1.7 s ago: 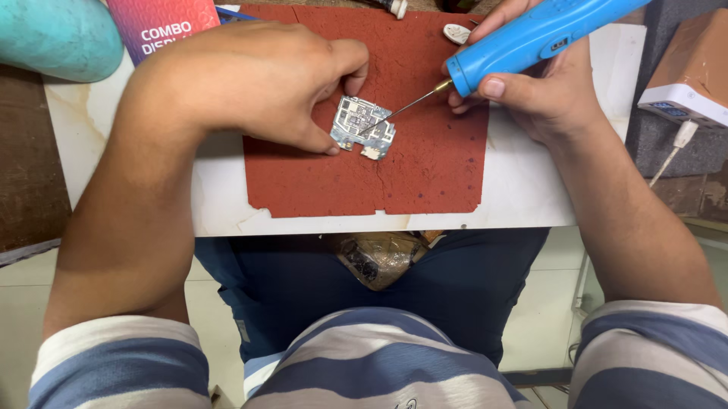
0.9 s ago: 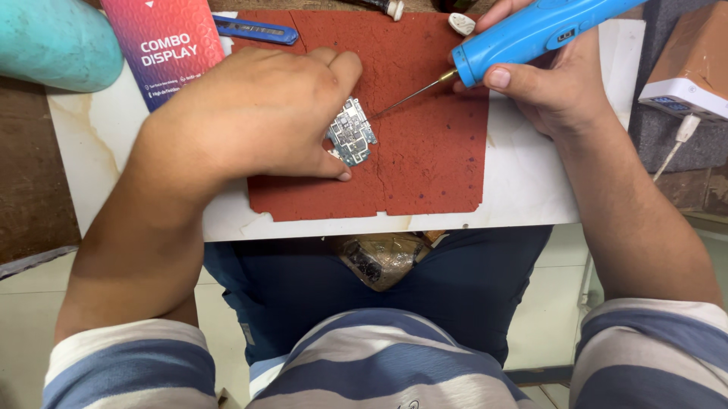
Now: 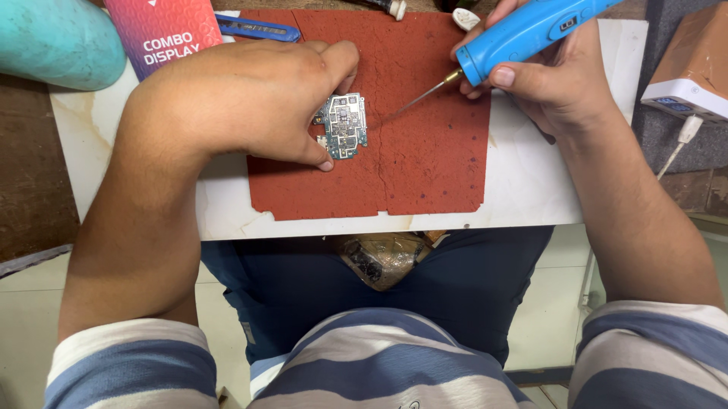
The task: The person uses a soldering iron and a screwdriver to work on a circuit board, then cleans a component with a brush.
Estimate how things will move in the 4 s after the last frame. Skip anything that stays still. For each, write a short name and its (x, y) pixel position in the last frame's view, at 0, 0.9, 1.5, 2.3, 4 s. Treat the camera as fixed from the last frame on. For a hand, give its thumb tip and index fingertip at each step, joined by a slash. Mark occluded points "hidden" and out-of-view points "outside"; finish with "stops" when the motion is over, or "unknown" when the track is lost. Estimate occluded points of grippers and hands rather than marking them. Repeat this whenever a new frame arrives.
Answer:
left hand: (322, 156)/(332, 85) (337, 166)/(331, 87) stops
right hand: (495, 71)/(495, 29) (490, 71)/(495, 22) (482, 70)/(489, 31) (482, 74)/(490, 37) (480, 70)/(486, 49)

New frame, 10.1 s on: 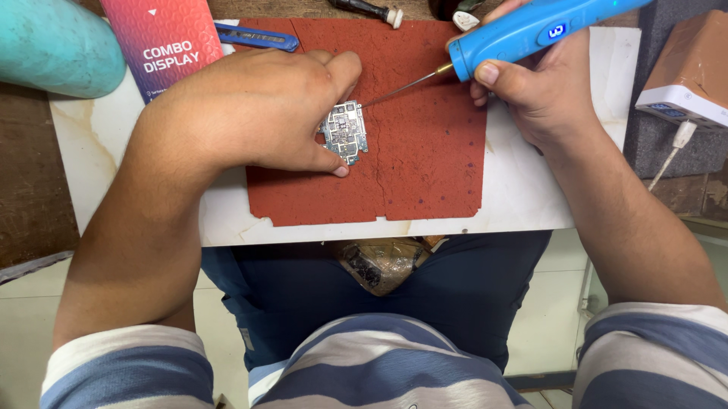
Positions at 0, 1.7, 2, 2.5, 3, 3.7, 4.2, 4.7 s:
blue cordless soldering iron: (532, 26) (529, 30) (529, 31) (529, 30) (524, 45) stops
right hand: (477, 68)/(491, 45) (478, 75)/(486, 45) (478, 76)/(488, 44) (476, 76)/(486, 43) (474, 90)/(491, 37) (472, 90)/(487, 38) (467, 92)/(486, 39) (466, 93)/(486, 37)

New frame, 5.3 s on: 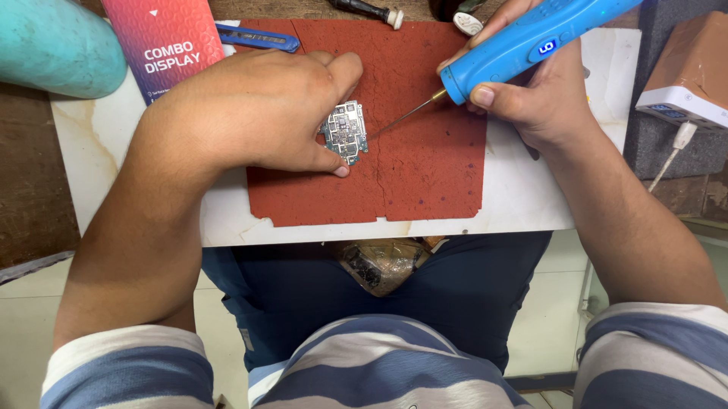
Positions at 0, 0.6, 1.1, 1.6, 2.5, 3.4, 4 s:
blue cordless soldering iron: (523, 42) (524, 37) (525, 36) (526, 34) (526, 32) (553, 43) (557, 77)
left hand: (336, 168)/(332, 90) (335, 167)/(330, 89) (335, 167)/(330, 89) (335, 167)/(331, 89) (336, 167)/(331, 91) (345, 128)/(343, 85) (333, 118)/(340, 73)
right hand: (474, 91)/(486, 37) (477, 84)/(488, 42) (479, 81)/(488, 39) (477, 81)/(489, 37) (477, 80)/(485, 46) (497, 86)/(520, 27) (483, 104)/(533, 43)

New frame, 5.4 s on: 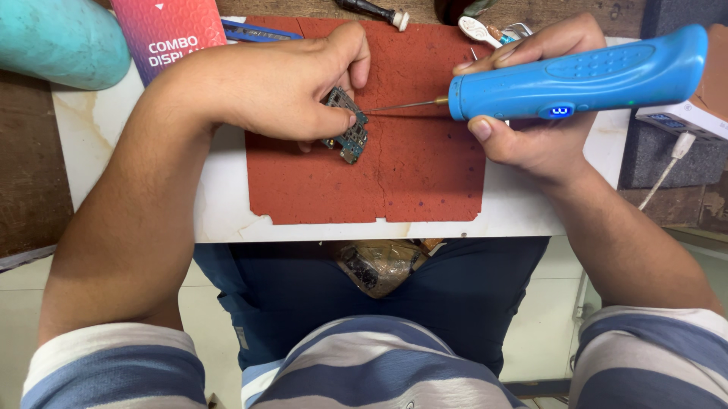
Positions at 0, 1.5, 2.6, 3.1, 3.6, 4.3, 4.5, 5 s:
blue cordless soldering iron: (551, 87) (531, 39) (527, 37) (525, 38) (538, 32) stops
small phone circuit board: (346, 126) (338, 139) (337, 135) (338, 140) (340, 133) stops
left hand: (341, 121)/(350, 76) (329, 136)/(316, 98) (323, 143)/(316, 101) (321, 148)/(313, 106) (320, 139)/(313, 101) (321, 141)/(319, 103) stops
right hand: (477, 112)/(526, 55) (478, 77)/(487, 43) (471, 78)/(493, 34) (472, 78)/(494, 36) (478, 76)/(503, 33) (477, 77)/(499, 38) stops

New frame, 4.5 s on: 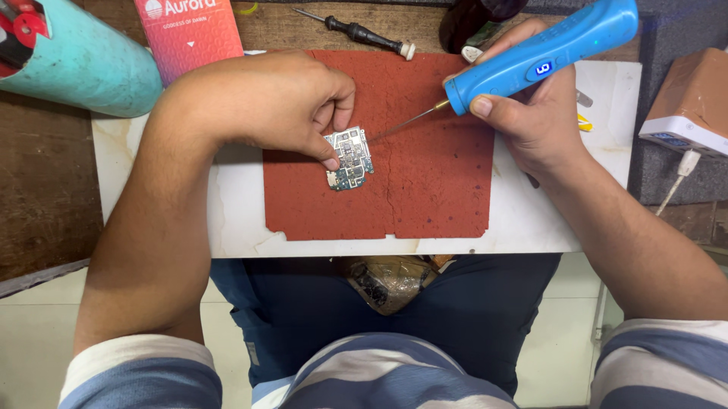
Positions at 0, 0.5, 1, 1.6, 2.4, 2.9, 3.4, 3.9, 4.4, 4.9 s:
blue cordless soldering iron: (526, 65) (527, 64) (524, 66) (523, 73) (526, 75) (523, 76) (527, 72) (524, 72) (520, 80) (518, 81)
right hand: (472, 101)/(494, 65) (474, 103)/(495, 66) (476, 103)/(493, 66) (476, 111)/(492, 71) (481, 112)/(495, 66) (475, 111)/(492, 72) (479, 108)/(495, 65) (477, 111)/(491, 65) (474, 121)/(487, 73) (472, 124)/(485, 76)

